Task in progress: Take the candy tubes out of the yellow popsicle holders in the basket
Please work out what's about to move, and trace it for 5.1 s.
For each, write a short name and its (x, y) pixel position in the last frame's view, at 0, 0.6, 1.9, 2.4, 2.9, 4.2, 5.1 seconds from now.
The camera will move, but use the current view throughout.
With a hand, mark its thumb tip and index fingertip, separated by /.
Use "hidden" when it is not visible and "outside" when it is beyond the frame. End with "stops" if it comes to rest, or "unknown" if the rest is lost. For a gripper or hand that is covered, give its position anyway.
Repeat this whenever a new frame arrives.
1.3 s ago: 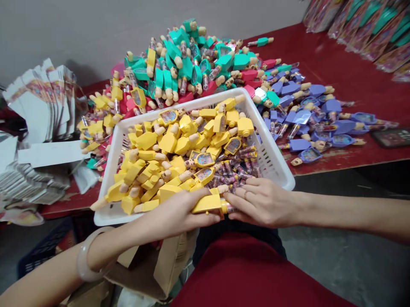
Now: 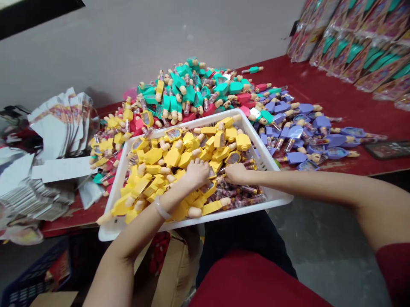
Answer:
yellow popsicle holder: (208, 171) (215, 174) (222, 188) hidden hidden hidden hidden
left hand: (212, 183)/(208, 168) (219, 181)/(216, 166) (220, 195)/(224, 178) unknown
right hand: (226, 178)/(229, 176) (227, 171)/(227, 170) (234, 187)/(232, 185) (232, 150)/(230, 137) (245, 139)/(245, 127) (220, 169)/(217, 163) (198, 166)/(201, 164)

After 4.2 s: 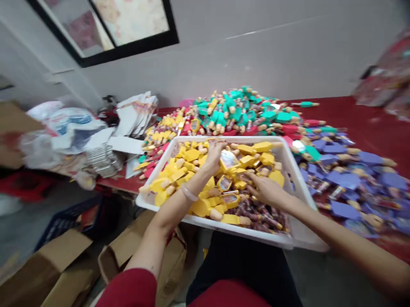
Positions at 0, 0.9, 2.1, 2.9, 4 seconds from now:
yellow popsicle holder: (227, 159) (224, 164) (239, 168) (222, 162) (222, 162)
right hand: (247, 186)/(245, 179) (229, 174)/(231, 174) (253, 156)/(250, 173) (233, 172)/(232, 167) (230, 167)/(232, 177)

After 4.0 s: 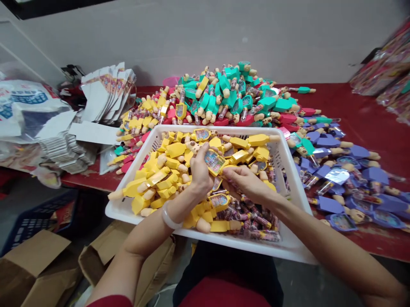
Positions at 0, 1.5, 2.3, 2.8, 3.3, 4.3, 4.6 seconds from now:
yellow popsicle holder: (213, 161) hidden (185, 113) stops
yellow popsicle holder: hidden hidden (214, 150) (222, 160) (224, 163) (222, 161) (222, 156)
left hand: (209, 141)/(212, 148) (224, 158)/(220, 153) (219, 145)/(215, 146) (225, 147)/(221, 152) (223, 151)/(221, 154) (223, 149)/(218, 151) (222, 145)/(219, 148)
right hand: (222, 171)/(225, 180) (251, 220)/(246, 220) (247, 160)/(245, 153) (227, 174)/(228, 167) (227, 175)/(232, 173) (228, 170)/(228, 183) (226, 171)/(233, 176)

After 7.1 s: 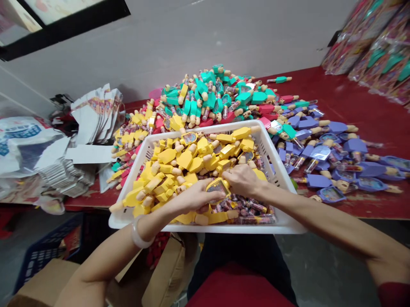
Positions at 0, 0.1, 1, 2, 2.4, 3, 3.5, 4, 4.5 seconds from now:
yellow popsicle holder: (218, 188) (217, 192) (213, 170) hidden hidden hidden hidden hidden hidden
yellow popsicle holder: hidden hidden hidden hidden (207, 156) (217, 174) (219, 175) (214, 173) (214, 176)
left hand: (227, 193)/(220, 194) (226, 192)/(220, 201) (215, 180)/(213, 171) (202, 156)/(209, 141) (215, 154)/(208, 157) (222, 166)/(214, 170) (224, 166)/(215, 173) (216, 160)/(210, 168) (217, 162)/(212, 169)
right hand: (227, 181)/(226, 180) (226, 181)/(226, 182) (224, 177)/(227, 176) (220, 176)/(208, 162) (229, 162)/(224, 153) (226, 175)/(227, 174) (224, 186)/(225, 187) (217, 186)/(225, 188) (212, 191)/(222, 191)

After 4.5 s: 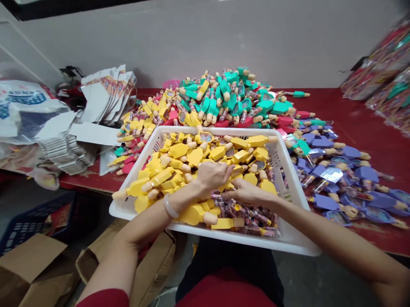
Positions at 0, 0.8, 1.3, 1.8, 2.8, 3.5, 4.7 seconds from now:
yellow popsicle holder: (225, 179) (229, 161) (174, 97) hidden hidden hidden hidden
yellow popsicle holder: hidden hidden hidden (220, 160) (222, 171) (224, 165) hidden
candy tube: hidden hidden (239, 206) (231, 184) (235, 178) (240, 167) hidden
left hand: (232, 166)/(223, 171) (227, 163)/(222, 155) (197, 135)/(192, 130) (219, 149)/(216, 149) (215, 156)/(215, 159) (222, 150)/(217, 154) (196, 129)/(190, 125)
right hand: (222, 194)/(232, 196) (239, 171)/(242, 167) (247, 203)/(246, 205) (230, 192)/(227, 186) (231, 181)/(234, 180) (243, 168)/(240, 167) (226, 197)/(228, 197)

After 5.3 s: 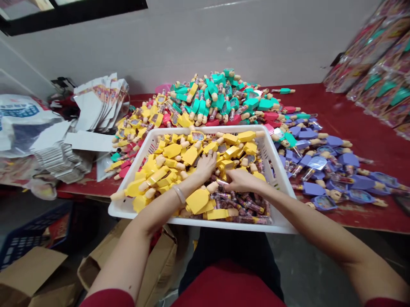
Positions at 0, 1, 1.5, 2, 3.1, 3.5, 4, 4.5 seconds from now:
yellow popsicle holder: hidden (212, 163) (213, 158) (219, 169) (223, 177) (219, 171) (203, 158) hidden
candy tube: (223, 183) (230, 165) (232, 162) (236, 168) (237, 179) (235, 175) (223, 158) hidden
left hand: (214, 165)/(217, 157) (219, 167)/(213, 169) (219, 159)/(219, 161) (222, 174)/(222, 162) (224, 183)/(229, 174) (217, 175)/(225, 169) (211, 166)/(209, 159) (217, 173)/(221, 168)
right hand: (223, 185)/(228, 184) (229, 171)/(230, 173) (230, 165)/(233, 169) (234, 170)/(235, 170) (233, 187)/(236, 187) (233, 180)/(237, 182) (233, 180)/(242, 185) (233, 205)/(231, 203)

